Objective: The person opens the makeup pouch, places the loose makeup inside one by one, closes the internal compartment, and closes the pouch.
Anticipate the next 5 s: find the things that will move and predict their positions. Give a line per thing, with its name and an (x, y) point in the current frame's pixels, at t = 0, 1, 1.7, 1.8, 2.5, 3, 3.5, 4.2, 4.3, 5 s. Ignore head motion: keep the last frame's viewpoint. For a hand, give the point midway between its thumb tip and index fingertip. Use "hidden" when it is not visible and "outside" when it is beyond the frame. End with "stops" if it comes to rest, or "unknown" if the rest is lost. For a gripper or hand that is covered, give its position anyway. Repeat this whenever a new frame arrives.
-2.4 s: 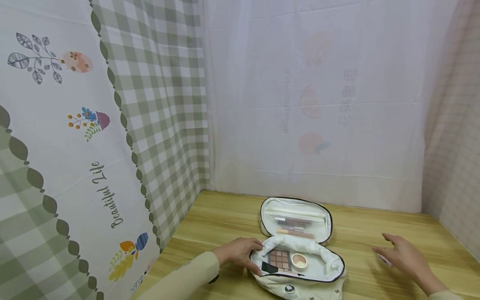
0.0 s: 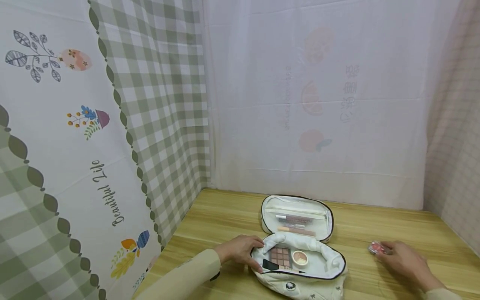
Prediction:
pink blush in clear square case: (377, 248) (347, 241) (326, 244) (324, 246) (319, 259) (317, 264) stops
left hand: (269, 261) (269, 260) (269, 260) (269, 261) (269, 260) (269, 261) (269, 260) (267, 254) (268, 252) (269, 243)
right hand: (386, 249) (355, 243) (333, 249) (331, 250) (323, 264) (323, 270) (323, 269) (323, 260) (323, 258) (330, 245)

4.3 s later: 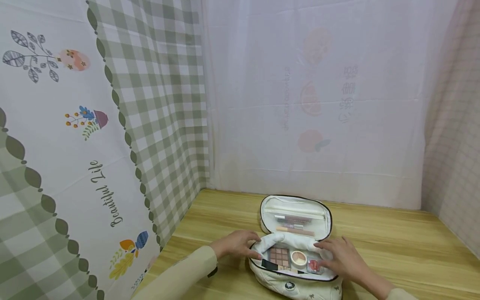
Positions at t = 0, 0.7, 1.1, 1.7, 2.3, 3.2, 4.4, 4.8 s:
left hand: (267, 252) (268, 243) (268, 230) (266, 212) (275, 217) (271, 208) stops
right hand: (322, 258) (329, 245) (338, 232) (338, 220) (334, 221) (333, 213) (334, 220) (333, 218)

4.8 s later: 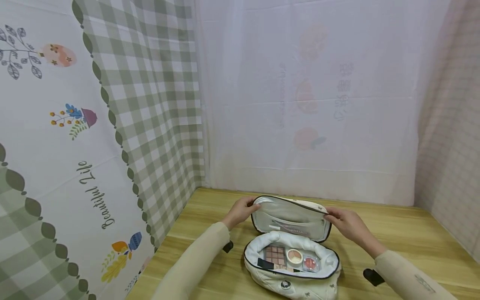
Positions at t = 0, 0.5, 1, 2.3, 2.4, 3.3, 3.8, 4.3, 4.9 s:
left hand: (265, 207) (264, 201) (277, 207) (324, 230) (324, 229) (328, 227) (331, 228) (331, 228) (323, 223)

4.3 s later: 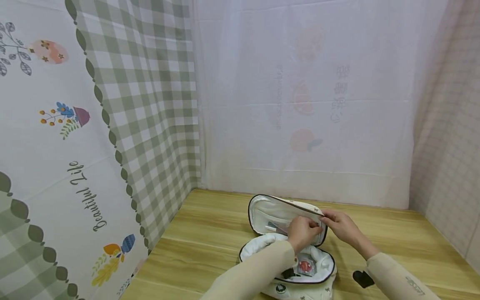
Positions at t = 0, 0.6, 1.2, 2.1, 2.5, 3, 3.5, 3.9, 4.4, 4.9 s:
left hand: (327, 231) (319, 226) (308, 225) (294, 221) (285, 219) (273, 215) (260, 213) (254, 212) (254, 207) (255, 208)

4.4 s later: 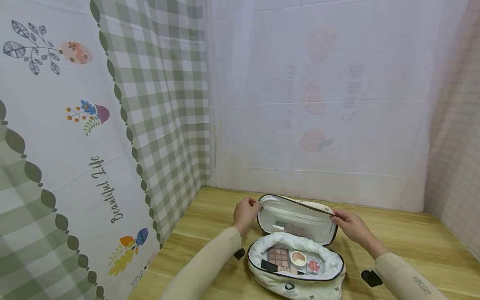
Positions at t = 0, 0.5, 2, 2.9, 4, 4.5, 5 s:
white makeup pouch with brown handle: (297, 250) (297, 250) (295, 242) (297, 252) (295, 256) stops
left hand: (263, 205) (264, 206) (263, 195) (272, 223) (265, 249) (263, 260) (266, 248)

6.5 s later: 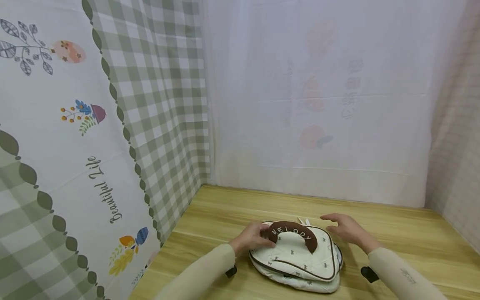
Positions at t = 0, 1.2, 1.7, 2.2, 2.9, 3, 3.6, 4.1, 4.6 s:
right hand: (329, 225) (323, 236) (325, 234) (332, 230) (351, 245) (353, 248) (358, 268) (352, 285) (353, 272)

